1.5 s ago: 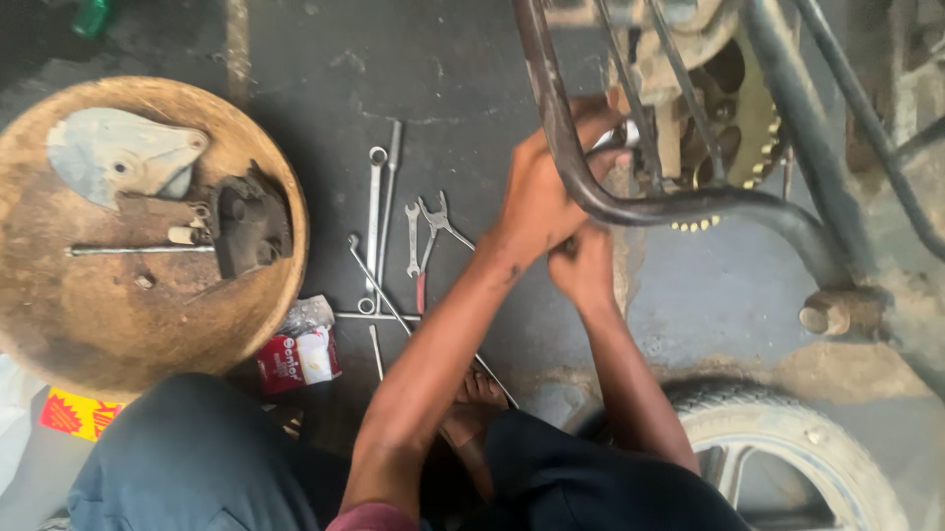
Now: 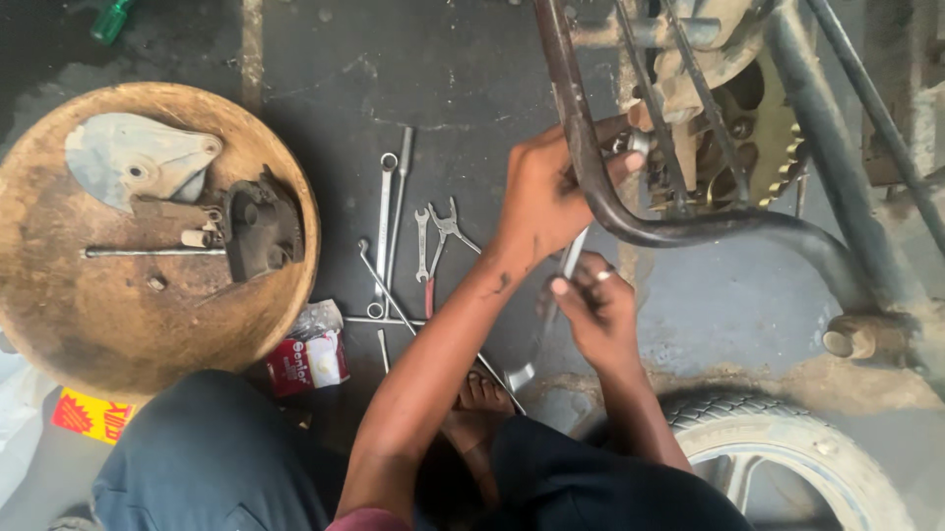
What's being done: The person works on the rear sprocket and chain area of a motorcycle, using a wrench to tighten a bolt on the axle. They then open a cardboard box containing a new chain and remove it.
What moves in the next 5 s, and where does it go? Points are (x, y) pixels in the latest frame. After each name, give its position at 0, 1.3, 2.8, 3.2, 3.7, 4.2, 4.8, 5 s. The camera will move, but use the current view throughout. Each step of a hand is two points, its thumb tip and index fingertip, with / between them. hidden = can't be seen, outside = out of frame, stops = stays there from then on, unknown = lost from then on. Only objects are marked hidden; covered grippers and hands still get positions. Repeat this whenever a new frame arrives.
large silver offset ring wrench: (571, 260) (566, 265) (544, 275) stops
left hand: (635, 161)/(622, 118) (657, 136)/(634, 139) (659, 142)/(638, 131) (657, 146)/(639, 130) (654, 140)/(639, 144) (655, 141)/(653, 141) (531, 204)/(516, 196) (532, 198)/(523, 180)
right hand: (556, 285)/(555, 264) (553, 271)/(559, 268) (779, 173)/(766, 134) (764, 179)/(763, 145) (765, 173)/(775, 140) (761, 157)/(786, 128) (534, 290)/(558, 277) (536, 286)/(548, 288)

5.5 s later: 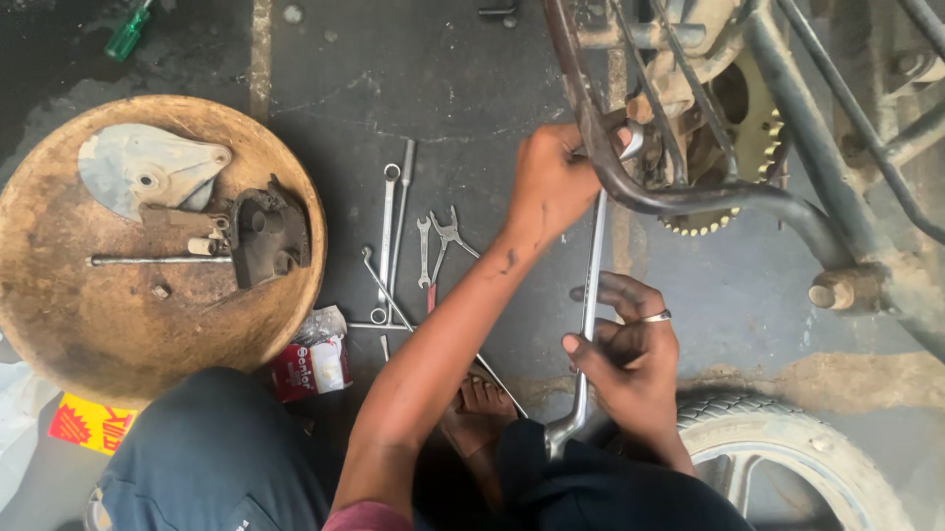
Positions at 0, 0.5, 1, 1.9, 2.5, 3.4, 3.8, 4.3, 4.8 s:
large silver offset ring wrench: (594, 280) (579, 249) (584, 259) (546, 245) (566, 236) (585, 257) (553, 220) (595, 277) (561, 250)
left hand: (627, 138)/(621, 140) (645, 149)/(629, 120) (629, 153)/(615, 122) (594, 167)/(587, 136) (646, 159)/(626, 134) (651, 155)/(633, 141) (610, 158)/(606, 120) (641, 146)/(623, 146) (628, 161)/(618, 130)
right hand: (568, 339)/(604, 277) (542, 297)/(550, 250) (556, 317)/(561, 267) (520, 295)/(523, 270) (546, 253)/(556, 261) (546, 321)/(549, 302) (517, 272)/(522, 263) (586, 368)/(568, 350) (522, 324)/(520, 300)

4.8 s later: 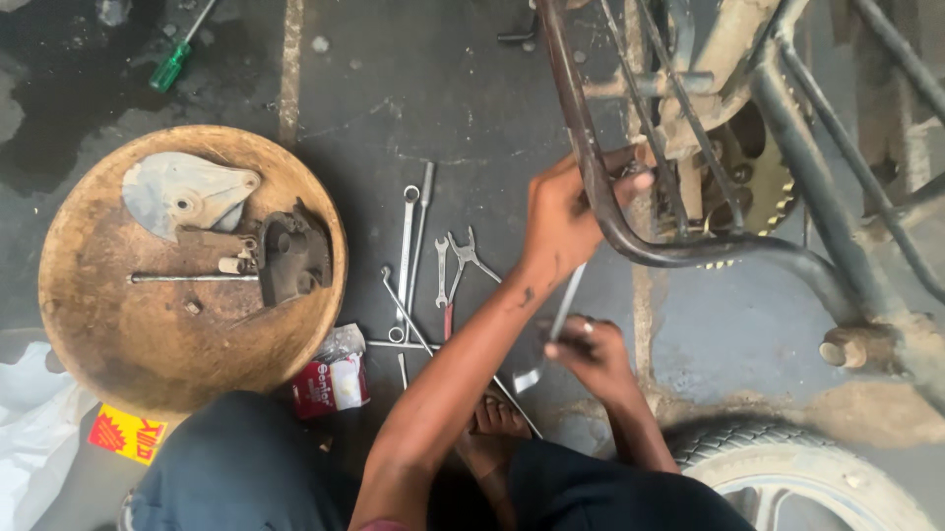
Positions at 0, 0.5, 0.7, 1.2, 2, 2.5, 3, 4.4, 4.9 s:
large silver offset ring wrench: (576, 276) (574, 265) (594, 224) (631, 322) (638, 324) (598, 295) (575, 258) (657, 323) (592, 221)
left hand: (645, 187)/(635, 156) (671, 173)/(642, 158) (660, 180)/(642, 143) (644, 163)/(630, 169) (650, 150)/(635, 175) (649, 181)/(643, 156) (625, 188)/(614, 151) (655, 152)/(643, 165) (645, 183)/(634, 151)
right hand: (539, 345)/(536, 321) (549, 303)/(548, 289) (563, 266)/(558, 262) (664, 430)/(607, 375) (704, 434)/(635, 394) (571, 373)/(562, 353) (532, 288)/(528, 270) (701, 363)/(641, 341) (564, 257)/(562, 251)

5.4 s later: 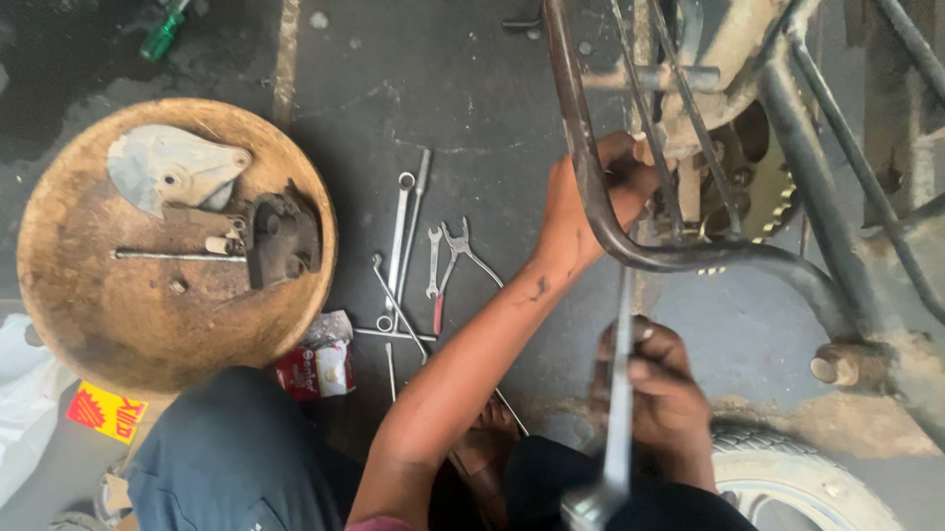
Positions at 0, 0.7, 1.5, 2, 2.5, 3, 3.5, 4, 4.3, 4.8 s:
large silver offset ring wrench: (625, 317) (632, 327) (558, 287) (592, 215) (560, 299) (603, 312) (604, 245) (588, 299) (584, 291) (581, 287)
left hand: (656, 167)/(644, 159) (659, 166)/(649, 153) (637, 178)/(623, 152) (661, 178)/(647, 145) (659, 190)/(646, 150) (657, 175)/(644, 154) (673, 187)/(663, 142) (663, 164)/(648, 145) (667, 175)/(656, 155) (660, 175)/(644, 149)
right hand: (619, 352)/(607, 339) (637, 376)/(606, 363) (532, 335)/(527, 307) (569, 258)/(571, 248) (528, 354)/(529, 336) (596, 392)/(573, 352) (554, 292)/(552, 276) (568, 380)/(558, 342) (559, 342)/(554, 322) (551, 357)/(552, 328)

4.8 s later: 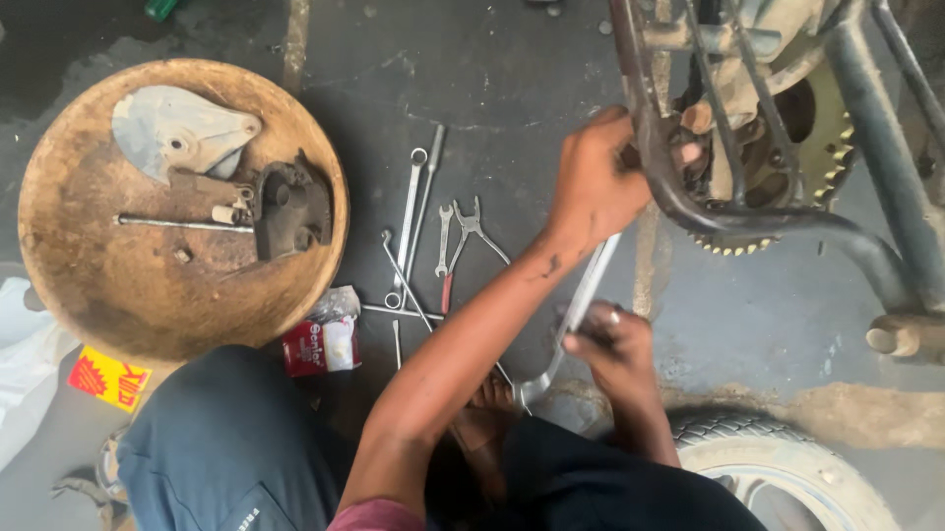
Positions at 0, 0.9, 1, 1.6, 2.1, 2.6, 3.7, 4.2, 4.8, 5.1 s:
large silver offset ring wrench: (595, 268) (586, 245) (601, 267) (602, 184) (623, 281) (584, 240) (611, 277) (618, 186) (644, 300) (608, 291)
left hand: (685, 156)/(668, 129) (679, 162)/(665, 129) (691, 148)/(663, 139) (671, 165)/(670, 132) (695, 144)/(670, 135) (666, 165)/(654, 132) (692, 148)/(676, 128) (697, 161)/(688, 138) (684, 152)/(672, 145) (672, 145)/(674, 154)
right hand: (560, 338)/(562, 310) (555, 283)/(563, 273) (569, 329)/(568, 307) (552, 191)/(570, 172) (590, 348)/(585, 337) (553, 278)/(562, 268) (585, 350)/(577, 324) (562, 203)/(583, 172) (634, 386)/(613, 342) (590, 368)/(580, 335)

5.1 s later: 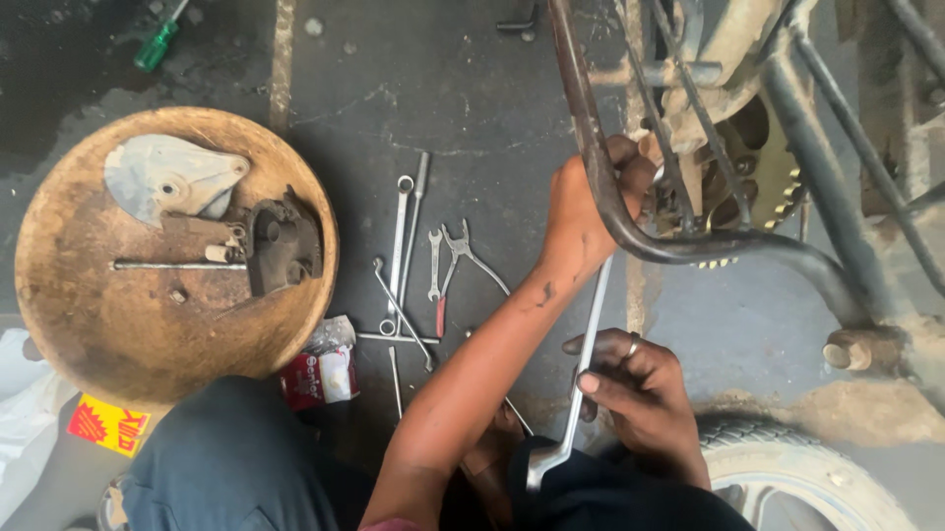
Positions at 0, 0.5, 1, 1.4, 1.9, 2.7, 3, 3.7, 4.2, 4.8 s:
large silver offset ring wrench: (596, 307) (601, 304) (595, 258) (609, 308) (604, 224) (596, 284) (585, 207) (585, 291) (592, 194) (620, 315)
left hand: (646, 161)/(650, 169) (650, 180)/(640, 165) (609, 217)/(607, 178) (663, 170)/(648, 164) (653, 179)/(654, 151) (650, 173)/(640, 161) (643, 182)/(642, 155) (658, 164)/(642, 149) (643, 180)/(638, 157) (663, 162)/(645, 161)
right hand: (585, 384)/(573, 351) (579, 360)/(571, 343) (568, 283)/(576, 272) (596, 356)/(594, 308) (555, 258)/(563, 240) (572, 316)/(577, 316) (551, 215)/(572, 182) (571, 347)/(558, 326) (546, 194)/(570, 153) (607, 369)/(588, 355)

